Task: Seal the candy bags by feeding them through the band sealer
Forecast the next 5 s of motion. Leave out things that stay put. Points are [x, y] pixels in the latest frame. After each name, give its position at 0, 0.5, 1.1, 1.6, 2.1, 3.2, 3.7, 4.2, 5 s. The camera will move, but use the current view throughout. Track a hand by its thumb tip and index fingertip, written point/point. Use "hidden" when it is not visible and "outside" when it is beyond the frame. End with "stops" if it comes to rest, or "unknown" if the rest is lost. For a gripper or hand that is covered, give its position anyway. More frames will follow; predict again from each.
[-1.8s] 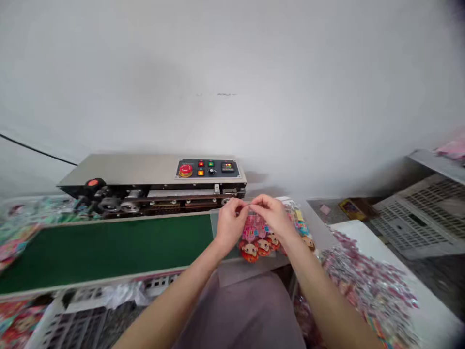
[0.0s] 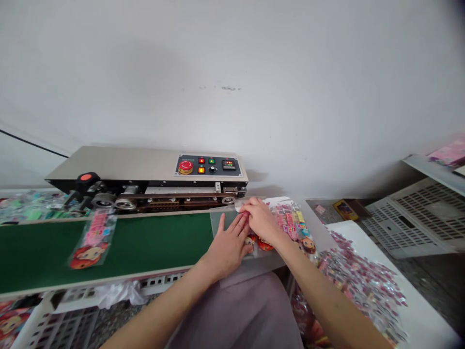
pink red-haired doll candy bag: [246, 231] [244, 230] [208, 230] [126, 240] [126, 240] hidden hidden hidden hidden
pink red-haired doll candy bag: [264, 233] [264, 233] [251, 227] [258, 231] [255, 234] [253, 234] [241, 232] [190, 230] [39, 249]
left hand: [254, 245]/[253, 223] [254, 242]/[253, 223] [229, 236]/[226, 220] [245, 215]/[246, 212] [246, 218]/[248, 221] [256, 237]/[257, 222] [250, 239]/[248, 219] [221, 231]/[223, 218] [246, 243]/[246, 225]
right hand: [250, 212]/[240, 211] [261, 211]/[250, 202] [256, 220]/[252, 213] [261, 204]/[254, 201] [262, 204]/[262, 207] [251, 200]/[249, 204] [290, 225]/[292, 211] [245, 219]/[255, 205] [251, 210]/[242, 208]

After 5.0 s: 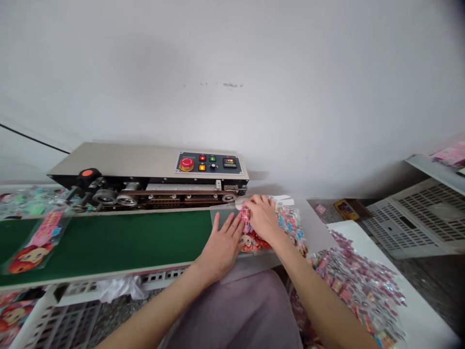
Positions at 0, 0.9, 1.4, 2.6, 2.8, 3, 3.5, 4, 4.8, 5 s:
pink red-haired doll candy bag: [246, 228] [226, 228] [151, 232] hidden hidden hidden hidden hidden hidden hidden
yellow-pink doll candy bag: hidden [246, 230] [245, 228] [189, 228] [189, 228] [189, 228] [189, 228] hidden hidden hidden
pink red-haired doll candy bag: hidden hidden hidden [242, 227] [233, 227] [221, 229] [142, 234] [142, 234] hidden hidden
yellow-blue doll candy bag: hidden hidden hidden hidden [247, 223] [244, 224] [239, 227] [227, 226] [107, 238] [107, 238]
yellow-blue doll candy bag: hidden hidden hidden hidden hidden hidden [259, 226] [248, 226] [241, 225] [238, 226]
left hand: [245, 241]/[245, 223] [236, 238]/[234, 218] [249, 235]/[251, 217] [246, 236]/[247, 218] [245, 237]/[245, 217] [230, 235]/[229, 216] [245, 241]/[247, 222] [236, 237]/[234, 218] [251, 242]/[250, 223] [247, 240]/[247, 222]
right hand: [250, 208]/[241, 206] [255, 230]/[250, 216] [258, 216]/[250, 207] [256, 225]/[256, 210] [251, 226]/[248, 212] [249, 224]/[245, 210] [265, 226]/[262, 212] [251, 229]/[250, 215] [263, 207]/[254, 200] [259, 228]/[257, 213]

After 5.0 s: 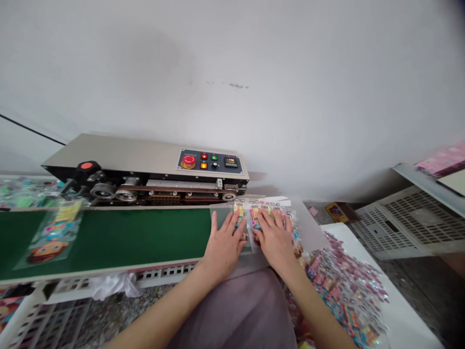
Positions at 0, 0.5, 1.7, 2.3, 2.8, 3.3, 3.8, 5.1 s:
yellow-blue doll candy bag: [239, 225] [184, 225] hidden hidden hidden hidden hidden hidden
colorful blue doll candy bag: [256, 224] [246, 225] [90, 233] hidden hidden hidden hidden hidden
yellow-pink doll candy bag: hidden [265, 227] [253, 230] [246, 229] [203, 225] [121, 231] [121, 231] hidden
yellow-blue doll candy bag: hidden hidden hidden [263, 224] [253, 223] [235, 226] [165, 226] hidden
yellow-blue doll candy bag: hidden hidden hidden hidden hidden [261, 226] [269, 227] [126, 228]
left hand: [247, 239]/[247, 221] [255, 237]/[253, 219] [252, 240]/[255, 224] [251, 234]/[249, 216] [246, 229]/[242, 214] [242, 237]/[243, 219] [267, 231]/[267, 215] [258, 238]/[258, 221]
right hand: [259, 228]/[258, 214] [269, 221]/[268, 209] [258, 213]/[245, 205] [270, 225]/[263, 213] [265, 219]/[264, 210] [252, 221]/[261, 209] [275, 223]/[272, 213] [252, 206]/[243, 204]

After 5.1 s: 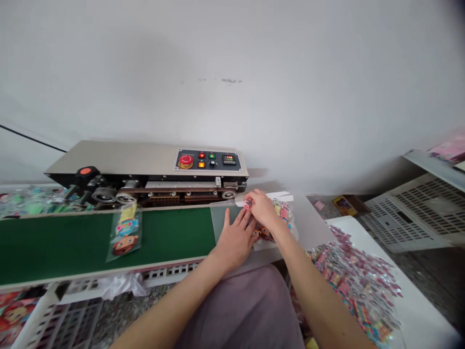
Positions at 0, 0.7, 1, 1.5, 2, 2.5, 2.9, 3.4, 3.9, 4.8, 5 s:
pink-blue doll candy bag: [249, 222] [241, 223] [221, 222] [144, 230] [144, 230] hidden hidden hidden hidden hidden hidden
yellow-blue doll candy bag: hidden [256, 224] [248, 223] [249, 224] [249, 225] [250, 223] [227, 225] [151, 230] [151, 230] hidden hidden
yellow-blue doll candy bag: hidden hidden [258, 222] [261, 221] [266, 225] [268, 224] [249, 224] [249, 227] [244, 223] [130, 232] [130, 232]
pink-blue doll candy bag: hidden hidden hidden hidden hidden hidden hidden [266, 230] [260, 224] [255, 224] [254, 222]
left hand: [259, 234]/[258, 217] [250, 233]/[251, 217] [227, 231]/[227, 216] [254, 240]/[255, 222] [255, 240]/[253, 221] [258, 238]/[260, 220] [238, 234]/[234, 216] [258, 243]/[255, 223] [248, 232]/[249, 215] [258, 244]/[256, 224] [259, 244]/[257, 224]
right hand: [252, 202]/[243, 201] [262, 223]/[263, 209] [257, 221]/[261, 208] [264, 212]/[261, 202] [256, 205]/[245, 202] [276, 218]/[274, 211] [254, 223]/[251, 211] [254, 206]/[246, 206] [263, 230]/[259, 217] [259, 206]/[249, 204] [263, 207]/[251, 201]

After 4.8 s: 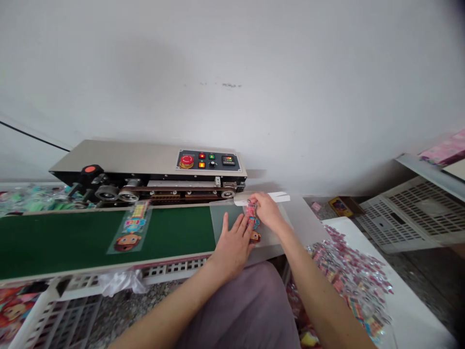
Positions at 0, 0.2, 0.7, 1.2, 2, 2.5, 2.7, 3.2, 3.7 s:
pink-blue doll candy bag: [253, 222] [252, 220] [251, 222] [237, 222] hidden hidden hidden hidden hidden
bunch of doll candy bags: hidden hidden hidden hidden [394, 324] [361, 298] [367, 302] [361, 306] [371, 314]
left hand: [255, 241]/[254, 222] [257, 241]/[255, 222] [258, 242]/[255, 222] [249, 230]/[246, 213] [334, 317]/[334, 303] [341, 292]/[334, 294] [349, 300]/[340, 300] [351, 309]/[340, 299] [351, 315]/[350, 302]
right hand: [257, 205]/[247, 203] [261, 206]/[249, 200] [260, 208]/[249, 201] [293, 253]/[283, 244] outside [358, 310]/[372, 311] unknown

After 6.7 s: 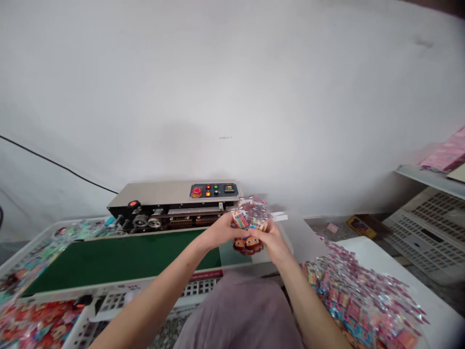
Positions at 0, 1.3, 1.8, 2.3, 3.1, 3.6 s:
bunch of doll candy bags: [249, 225] [255, 239] [274, 238] [271, 238] stops
pink-blue doll candy bag: hidden hidden hidden hidden [246, 237] [229, 239]
left hand: [253, 236]/[253, 223] [251, 243]/[251, 234] [267, 237]/[263, 228] [259, 240]/[262, 226] [254, 247]/[255, 231] [238, 246]/[239, 233]
right hand: [248, 230]/[251, 218] [255, 244]/[257, 230] [273, 230]/[276, 227] [273, 229]/[278, 214] [261, 239]/[258, 228] [253, 239]/[249, 229]

